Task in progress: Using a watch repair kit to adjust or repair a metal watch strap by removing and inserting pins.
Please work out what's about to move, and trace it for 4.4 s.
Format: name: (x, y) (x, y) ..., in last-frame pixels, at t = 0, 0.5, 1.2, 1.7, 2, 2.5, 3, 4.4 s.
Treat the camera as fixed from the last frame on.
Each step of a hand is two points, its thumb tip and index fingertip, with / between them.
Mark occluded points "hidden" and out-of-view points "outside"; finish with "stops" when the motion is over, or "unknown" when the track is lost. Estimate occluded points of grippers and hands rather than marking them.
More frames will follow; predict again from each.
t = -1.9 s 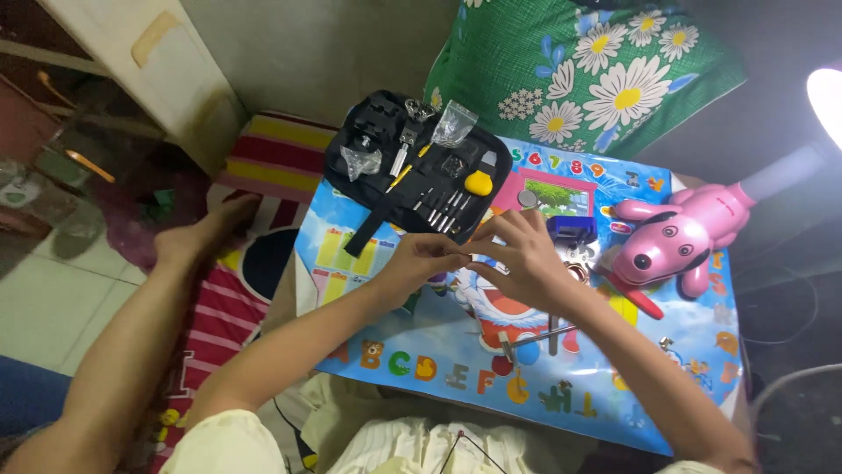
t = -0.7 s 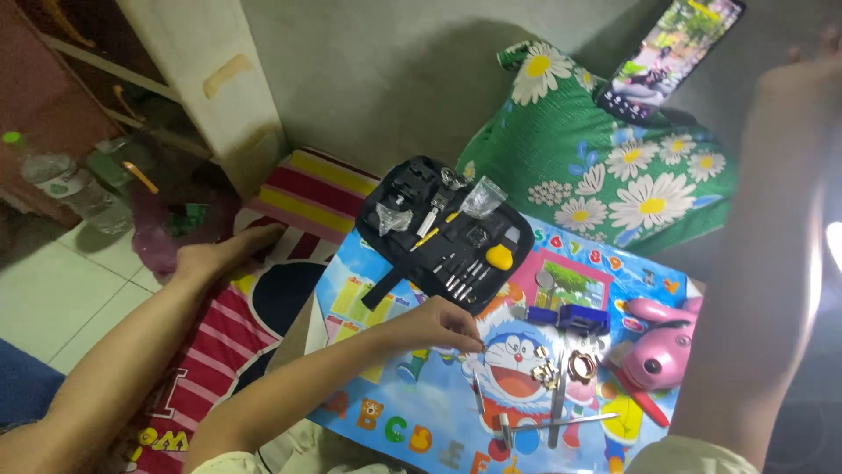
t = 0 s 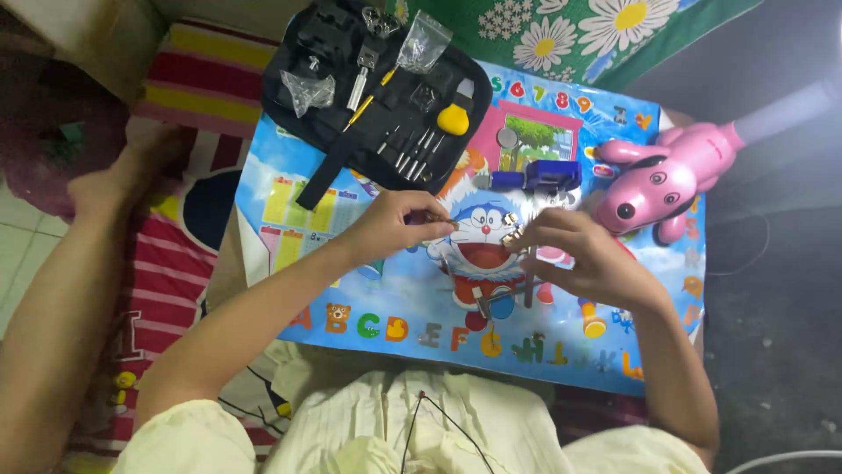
small watch repair hammer: (516, 291) (520, 277) (501, 268) (503, 273) (506, 270) (500, 272) (495, 268) (503, 272)
metal watch strap piece: (432, 220) (439, 246) (438, 253) stops
left hand: (452, 233)/(451, 229) (455, 254)/(453, 247) (452, 261)/(445, 254) (452, 264)/(444, 255) (451, 262)/(443, 256) (449, 260)/(443, 256) (451, 261)/(446, 258) (453, 266)/(444, 260)
right hand: (520, 274)/(508, 260) (505, 286)/(495, 284) (493, 262)/(475, 250) (493, 272)/(471, 254) (493, 267)/(473, 247) (491, 271)/(468, 254) (489, 266)/(466, 247) (502, 266)/(483, 250)

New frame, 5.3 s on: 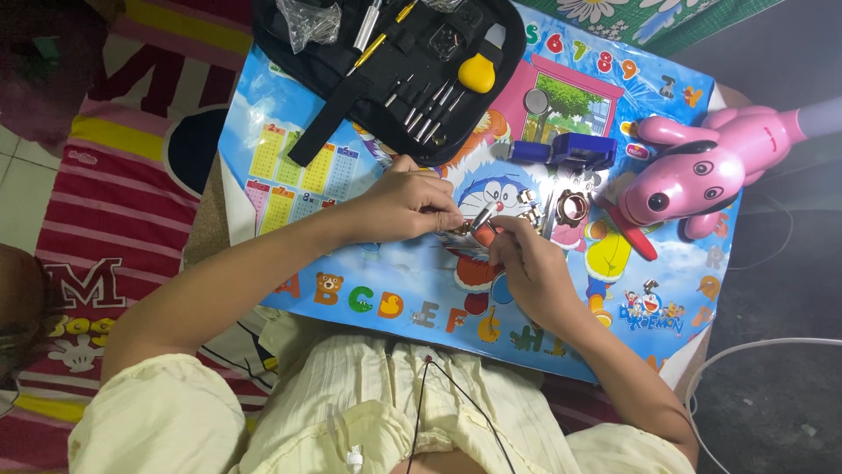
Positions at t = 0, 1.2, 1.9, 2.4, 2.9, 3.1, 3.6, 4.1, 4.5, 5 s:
small watch repair hammer: (508, 248) (519, 266) (533, 255) (527, 245) (532, 253) (531, 251) (533, 249) (536, 245) (528, 242) (510, 251)
metal watch strap piece: (454, 225) (464, 235) (473, 240) (470, 243) (471, 246) (473, 245) (474, 238) (473, 229) (450, 215) (449, 210)
left hand: (465, 221)/(454, 230) (469, 241)/(467, 231) (470, 244)/(467, 238) (469, 248)/(461, 240) (470, 248)/(460, 243) (470, 246)/(463, 241) (472, 238)/(471, 237) (476, 236)/(475, 230) (464, 220)/(463, 219) (457, 214)/(454, 212)
right hand: (508, 240)/(493, 221) (483, 244)/(499, 244) (490, 241)/(515, 255) (481, 245)/(501, 247) (488, 245)/(486, 244) (485, 245)/(495, 257) (482, 237)/(522, 262) (481, 228)/(512, 254) (506, 219)/(503, 230) (506, 230)/(492, 229)

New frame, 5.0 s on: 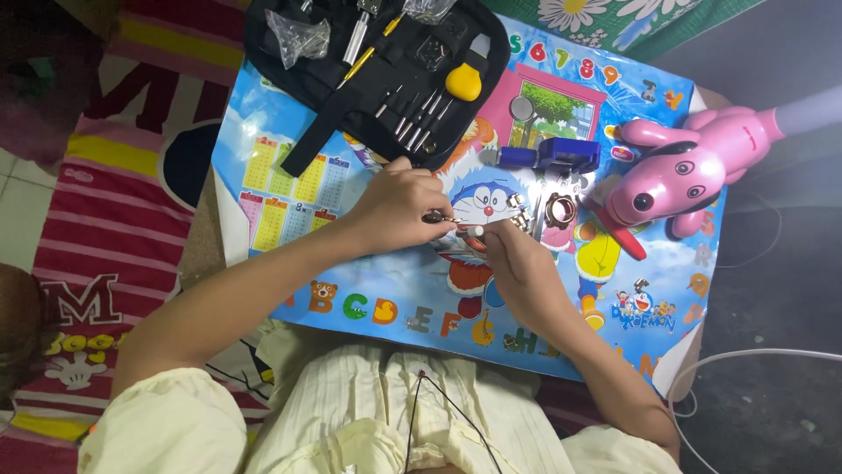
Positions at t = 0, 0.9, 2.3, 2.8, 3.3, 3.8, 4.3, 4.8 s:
small watch repair hammer: (500, 257) (503, 245) outside (615, 121) (503, 254) (687, 262) (664, 268) (600, 270)
left hand: (448, 222)/(444, 220) (454, 224)/(445, 220) (452, 231)/(442, 219) (455, 222)/(448, 217) (451, 232)/(448, 223) (451, 241)/(448, 234) (453, 234)/(441, 228) (449, 241)/(449, 231)
right hand: (496, 237)/(482, 236) (474, 228)/(478, 229) outside outside (491, 248)/(488, 247) (680, 251)/(678, 241) (667, 251)/(671, 243) (555, 254)/(561, 244)

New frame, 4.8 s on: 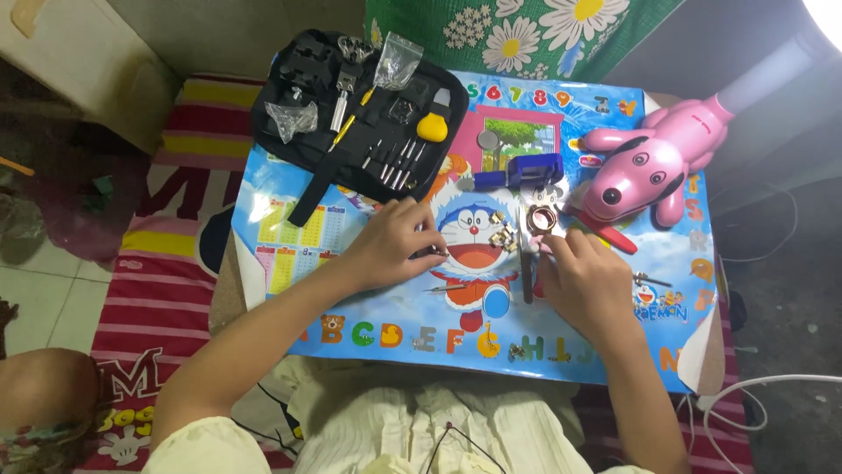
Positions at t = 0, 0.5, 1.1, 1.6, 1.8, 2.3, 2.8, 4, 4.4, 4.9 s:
small watch repair hammer: (592, 263) (553, 252) (557, 255) (557, 251) (557, 251) (551, 250) (542, 241) (539, 249) stops
left hand: (443, 259)/(441, 249) (449, 260)/(442, 248) (442, 273)/(459, 236) (442, 277)/(458, 248) (442, 278)/(455, 250) (462, 271)/(432, 245) (456, 261)/(427, 239) (441, 242)/(418, 242) (436, 236)/(423, 234) (434, 239)/(423, 234)
right hand: (547, 256)/(549, 245) (538, 258)/(531, 244) (537, 258)/(532, 247) (535, 255)/(532, 241) (533, 253)/(531, 240) (529, 248)/(528, 239) (529, 245)/(533, 237) (534, 236)/(529, 242) stops

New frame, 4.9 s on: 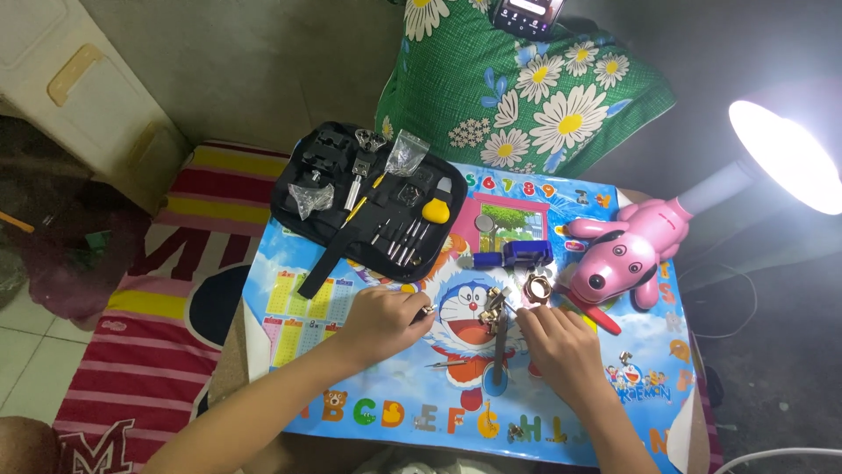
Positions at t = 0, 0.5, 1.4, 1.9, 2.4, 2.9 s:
small watch repair hammer: (528, 324) (525, 332) (508, 348) (508, 361) (495, 365) (494, 368)
left hand: (432, 313)/(422, 308) (438, 319)/(417, 314) (434, 326)/(438, 317) (437, 318)/(441, 299) (426, 311)/(435, 305) (433, 318)/(426, 316)
right hand: (528, 316)/(525, 319) (510, 325)/(514, 333) (496, 358)/(491, 341) (500, 349)/(497, 345) (489, 349)/(488, 345) (493, 350)/(494, 345)

